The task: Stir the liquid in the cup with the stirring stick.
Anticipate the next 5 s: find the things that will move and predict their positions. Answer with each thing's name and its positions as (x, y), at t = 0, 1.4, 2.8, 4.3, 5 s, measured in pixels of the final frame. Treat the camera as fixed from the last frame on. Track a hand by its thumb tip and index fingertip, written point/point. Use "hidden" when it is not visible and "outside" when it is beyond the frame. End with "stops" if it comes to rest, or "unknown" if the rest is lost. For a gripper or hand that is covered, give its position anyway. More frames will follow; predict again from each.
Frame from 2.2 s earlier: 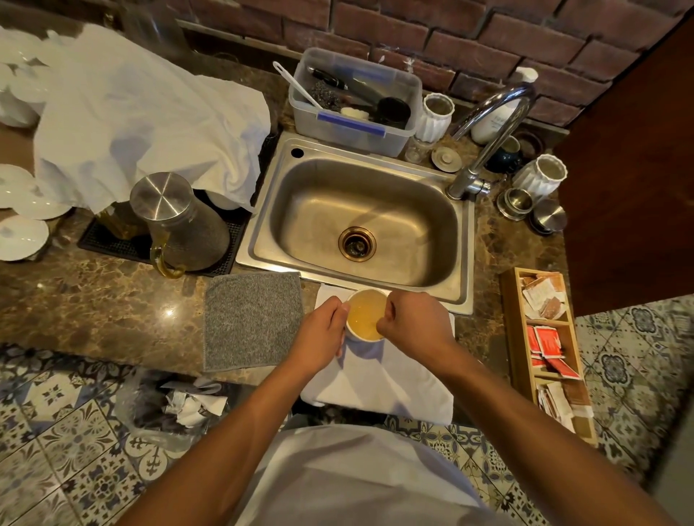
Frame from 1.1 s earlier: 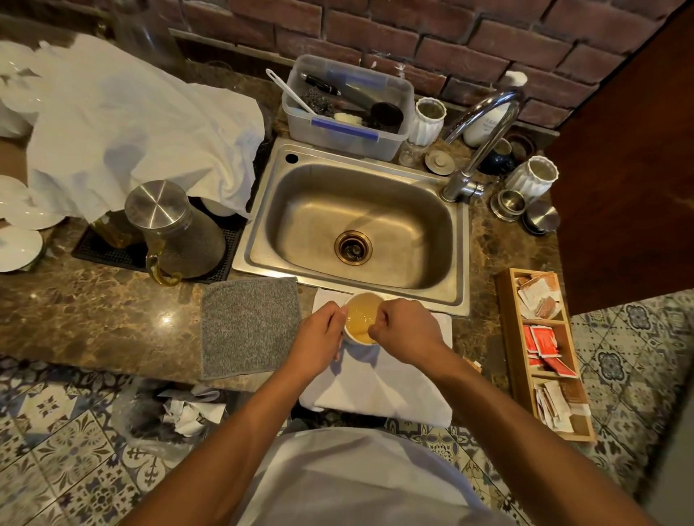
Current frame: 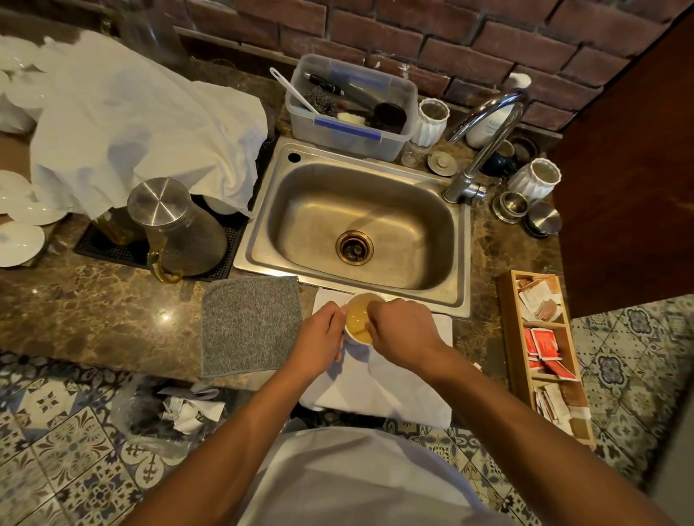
wooden stirring stick: hidden (415, 315) (428, 348) (409, 345) (409, 345)
right hand: (364, 324)/(370, 312) (453, 314)/(452, 326) (445, 375)/(436, 385) (423, 364)/(420, 386) (467, 363)/(464, 378)

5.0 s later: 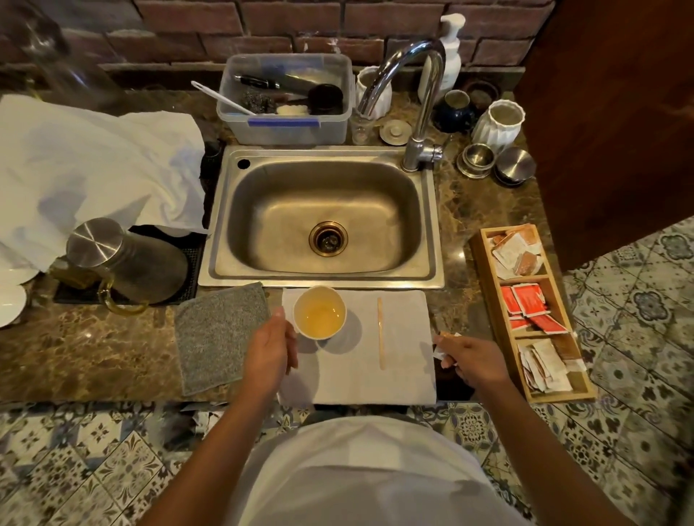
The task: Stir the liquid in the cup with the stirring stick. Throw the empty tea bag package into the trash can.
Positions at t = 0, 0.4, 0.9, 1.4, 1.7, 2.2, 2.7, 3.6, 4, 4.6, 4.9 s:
orange and white tea bag package: (445, 348) (449, 347) (448, 346) (447, 349) (446, 351) (448, 353) (441, 337) (275, 364) (142, 444) (115, 506) (129, 506)
small white wrapper strip: hidden hidden hidden hidden hidden (463, 332) (473, 324) (296, 340) (163, 409) (120, 449) (133, 459)
left hand: (280, 309)/(298, 342) (371, 357)/(371, 378) (445, 343)/(431, 334) (446, 342)/(440, 344) (443, 341)/(437, 345) (440, 347)/(436, 358) (433, 337)/(435, 348) (260, 381)/(267, 384) (119, 466)/(130, 469) outside/(125, 525) (126, 523)/(138, 525)
right hand: (438, 336)/(438, 351) (459, 341)/(461, 344) (457, 345)/(465, 333) (456, 342)/(462, 332) (460, 336)/(460, 340) (476, 324)/(472, 332) (478, 309)/(482, 323) (307, 342)/(308, 341) (179, 404)/(179, 407) (131, 440)/(132, 446) (142, 449)/(146, 455)

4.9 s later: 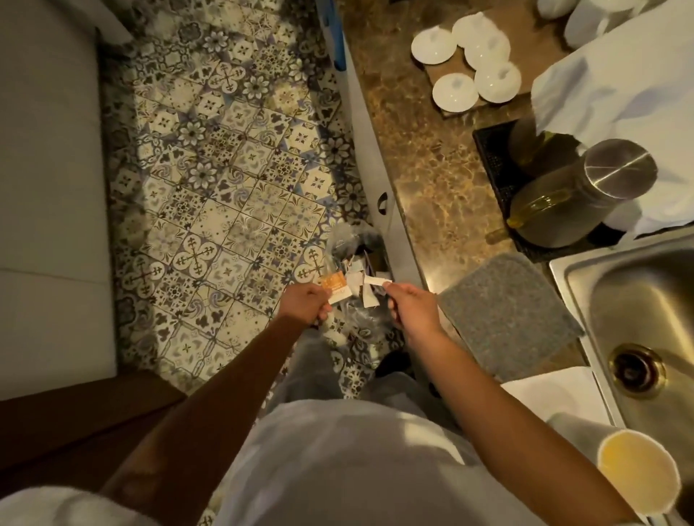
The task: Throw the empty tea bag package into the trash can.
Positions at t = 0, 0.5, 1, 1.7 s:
orange and white tea bag package: (335, 287) (331, 266) (332, 254) (349, 237)
small white wrapper strip: (376, 281) (366, 276) (359, 261) hidden
left hand: (327, 294)/(327, 303) (320, 275)/(323, 282) (324, 258)/(326, 264) (339, 253)/(338, 258)
right hand: (385, 284)/(381, 291) (368, 279)/(366, 284) (365, 262)/(364, 267) (361, 257)/(358, 270)

